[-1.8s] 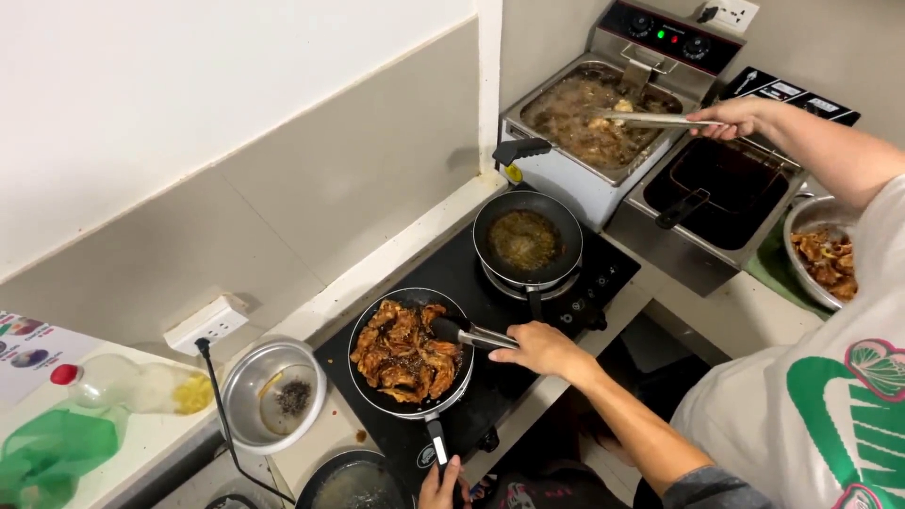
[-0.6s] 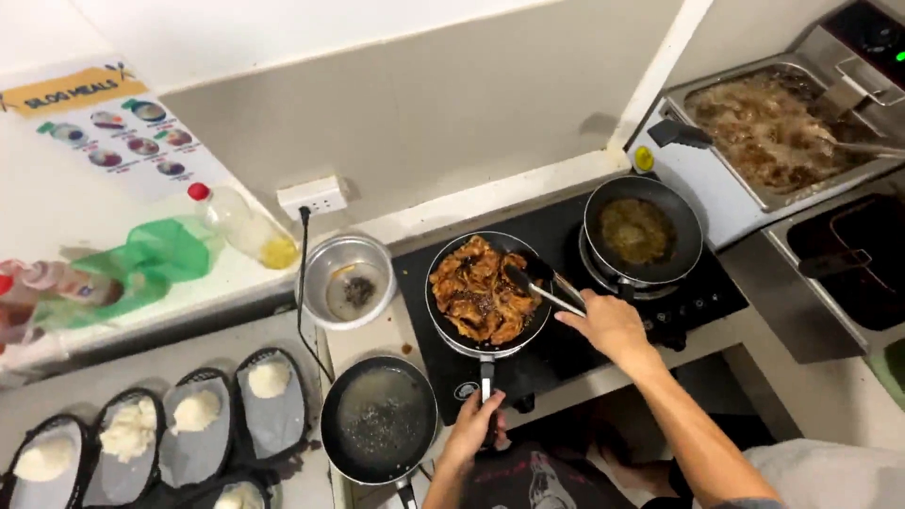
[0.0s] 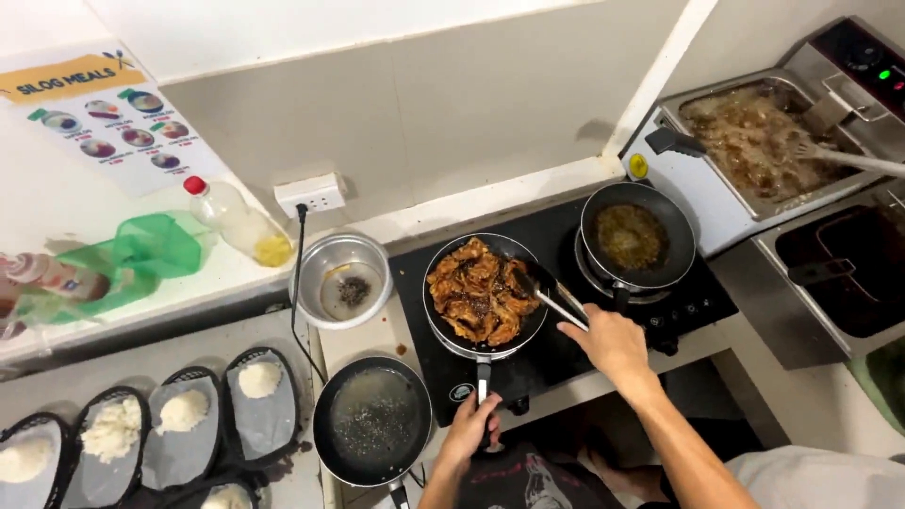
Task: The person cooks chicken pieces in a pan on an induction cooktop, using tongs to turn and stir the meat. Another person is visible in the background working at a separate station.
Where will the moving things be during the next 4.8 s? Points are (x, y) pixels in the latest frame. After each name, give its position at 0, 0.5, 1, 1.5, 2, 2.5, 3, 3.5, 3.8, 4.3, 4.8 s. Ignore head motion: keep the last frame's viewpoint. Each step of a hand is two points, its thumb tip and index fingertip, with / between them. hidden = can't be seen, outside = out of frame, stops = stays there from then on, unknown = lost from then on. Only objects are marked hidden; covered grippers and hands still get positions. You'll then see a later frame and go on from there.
metal tongs with black tips: (557, 300) (544, 302) (565, 294) (547, 304) (572, 291) (557, 302) (555, 332) (551, 300) (539, 283) (524, 273) (527, 265)
left hand: (496, 395)/(497, 402) (499, 395)/(495, 404) (497, 396)/(496, 404) (496, 395)/(497, 402) (497, 395)/(496, 403) (497, 394)/(497, 402) (497, 395)/(496, 403) (481, 386)/(484, 405) stops
right hand: (561, 325)/(590, 326) (550, 331)/(576, 327) (566, 325)/(588, 321) (553, 330)/(576, 320) (575, 318)/(597, 316) (565, 329)/(588, 317) (573, 349)/(582, 337) (561, 325)/(580, 312) (552, 308)/(570, 293) (541, 294)/(552, 269) (549, 287)/(556, 257)

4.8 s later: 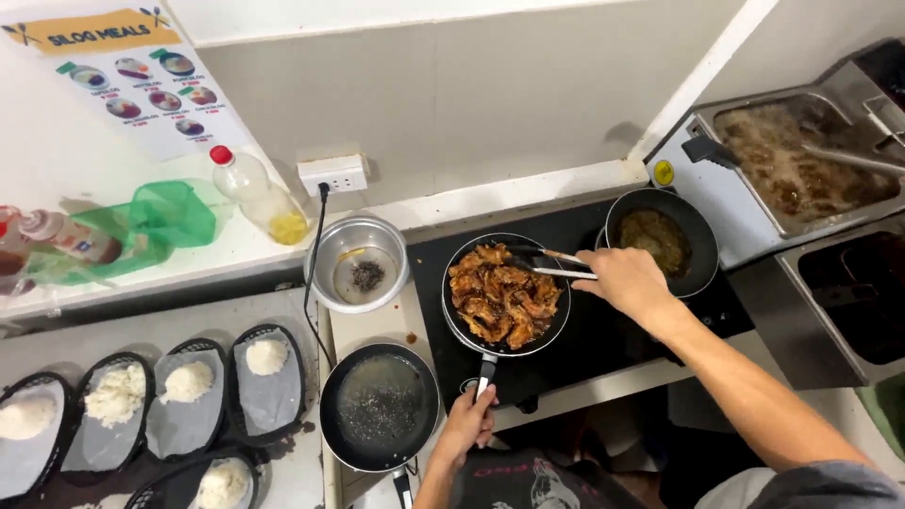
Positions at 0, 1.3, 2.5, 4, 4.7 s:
metal tongs with black tips: (554, 263) (570, 264) (585, 278) (543, 335) (574, 322)
right hand: (576, 287)/(585, 257) (582, 293)/(593, 266) (600, 307)/(616, 306) (567, 361)/(569, 320) (602, 353)/(606, 314)

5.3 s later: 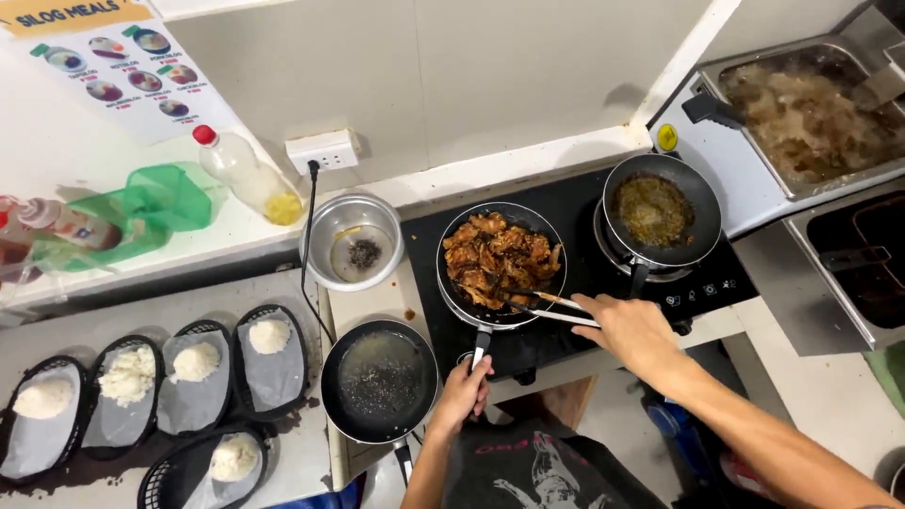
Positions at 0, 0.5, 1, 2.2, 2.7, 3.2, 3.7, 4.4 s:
metal tongs with black tips: (549, 305) (532, 313) (552, 307) (548, 309) (538, 315) (571, 309) (559, 307) (557, 300)
left hand: (488, 356)/(489, 374) (488, 356)/(489, 374) (488, 357)/(489, 374) (489, 357)/(490, 374) (490, 354)/(491, 372) (489, 356)/(491, 373) (496, 351)/(500, 366) (500, 346)/(503, 361)
right hand: (576, 331)/(578, 293) (559, 338)/(560, 301) (573, 335)/(576, 295) (573, 338)/(577, 296) (557, 338)/(557, 319) (590, 333)/(591, 330) (577, 332)/(582, 314) (573, 323)/(576, 298)

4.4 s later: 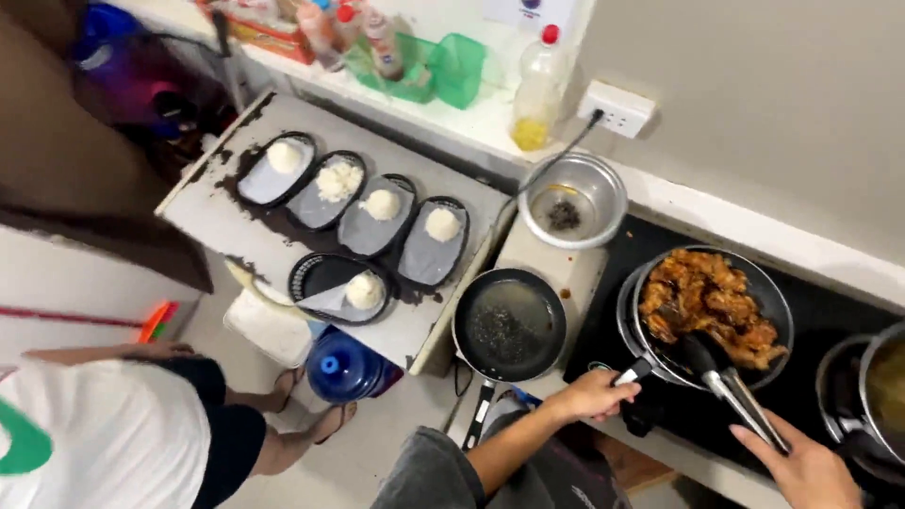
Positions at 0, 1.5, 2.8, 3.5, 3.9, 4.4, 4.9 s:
metal tongs with black tips: (735, 394) (763, 394) (760, 400) (731, 389) (739, 396) (773, 398) (757, 389)
right hand: (741, 428)/(757, 409) (764, 426)/(783, 426) (766, 448)/(800, 420) (736, 438)/(777, 413) (736, 438)/(776, 411) (769, 434)/(803, 420) (764, 422)/(770, 423)

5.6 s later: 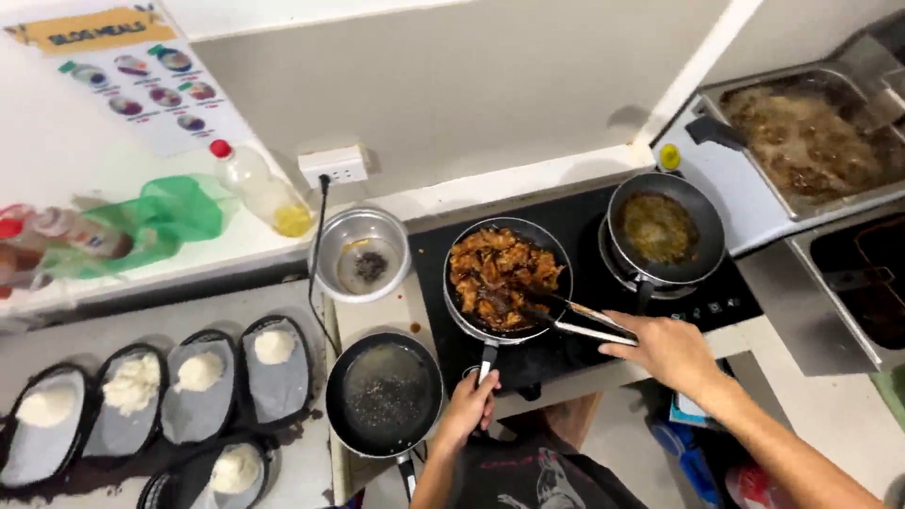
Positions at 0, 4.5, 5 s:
left hand: (495, 372)/(497, 390) outside (427, 418)/(415, 445)

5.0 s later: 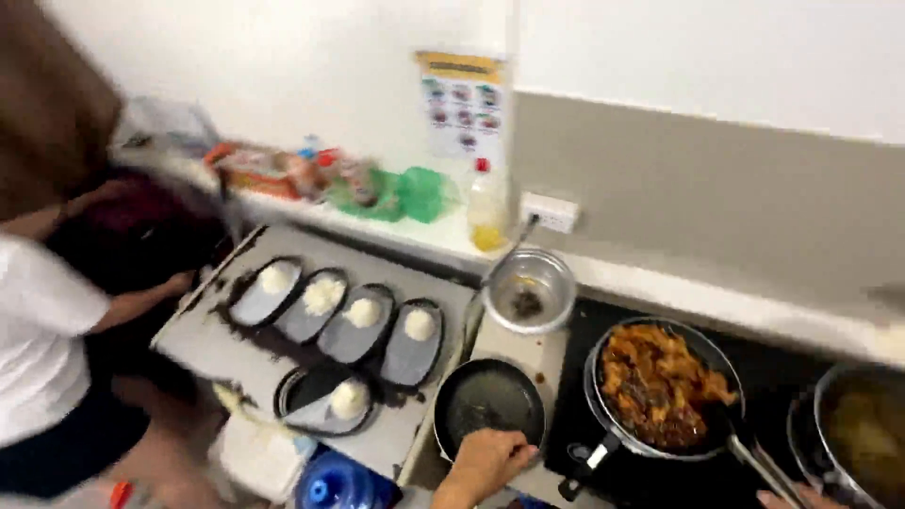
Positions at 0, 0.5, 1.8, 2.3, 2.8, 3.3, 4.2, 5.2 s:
metal tongs with black tips: hidden (749, 445) (767, 466) (749, 457) (749, 442) (764, 445) (650, 428) (683, 427)
left hand: (533, 448)/(511, 463) (556, 441)/(542, 453) (609, 467)/(598, 475) (611, 470)/(600, 478) (607, 467)/(597, 474) (606, 466)/(594, 475) stops

